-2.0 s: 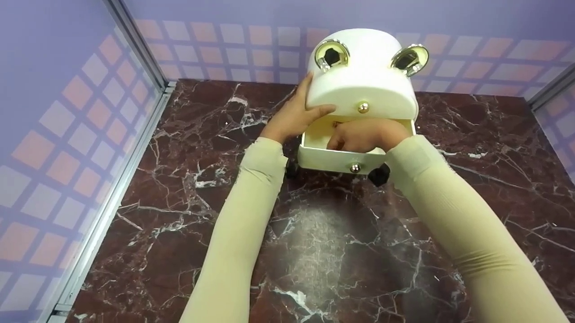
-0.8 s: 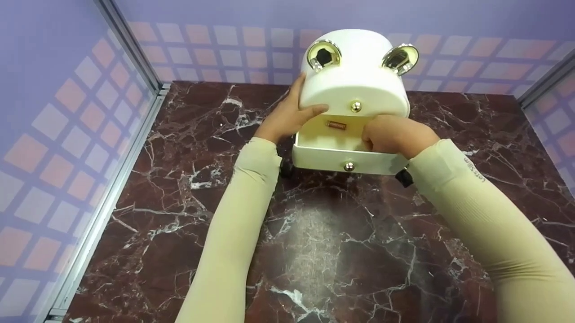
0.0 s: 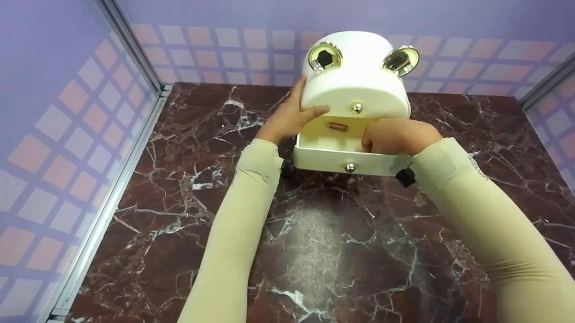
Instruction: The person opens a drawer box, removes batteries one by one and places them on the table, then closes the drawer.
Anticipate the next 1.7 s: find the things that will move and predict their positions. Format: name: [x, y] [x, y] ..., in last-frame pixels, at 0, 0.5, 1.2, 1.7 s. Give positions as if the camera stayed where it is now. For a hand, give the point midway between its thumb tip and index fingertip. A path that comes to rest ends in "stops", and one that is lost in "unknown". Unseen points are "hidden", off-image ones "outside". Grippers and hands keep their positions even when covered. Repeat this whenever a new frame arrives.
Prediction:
right hand: [374, 153] [372, 152] [377, 146] [358, 147]

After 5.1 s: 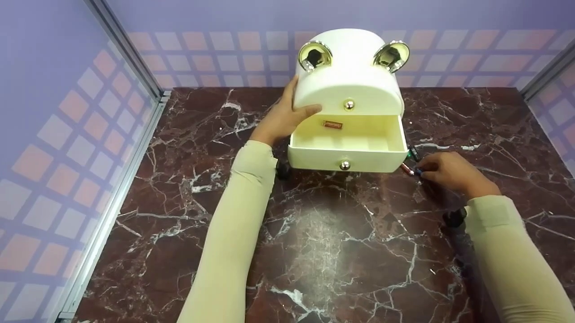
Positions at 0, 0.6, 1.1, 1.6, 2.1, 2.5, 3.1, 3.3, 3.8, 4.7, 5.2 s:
right hand: [416, 168] [416, 168] [418, 164] [423, 151] [416, 142] [404, 135] [369, 132] [358, 136] [338, 135] [321, 133] unknown

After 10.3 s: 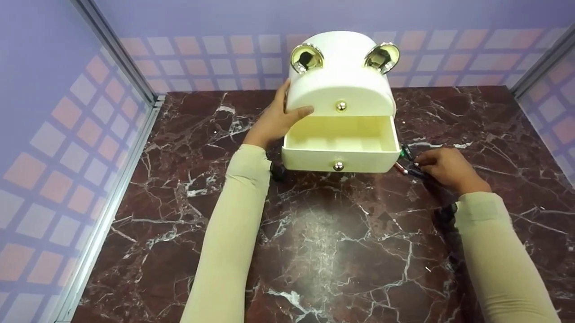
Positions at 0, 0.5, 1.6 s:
left hand: [297, 88] [299, 78] [306, 74]

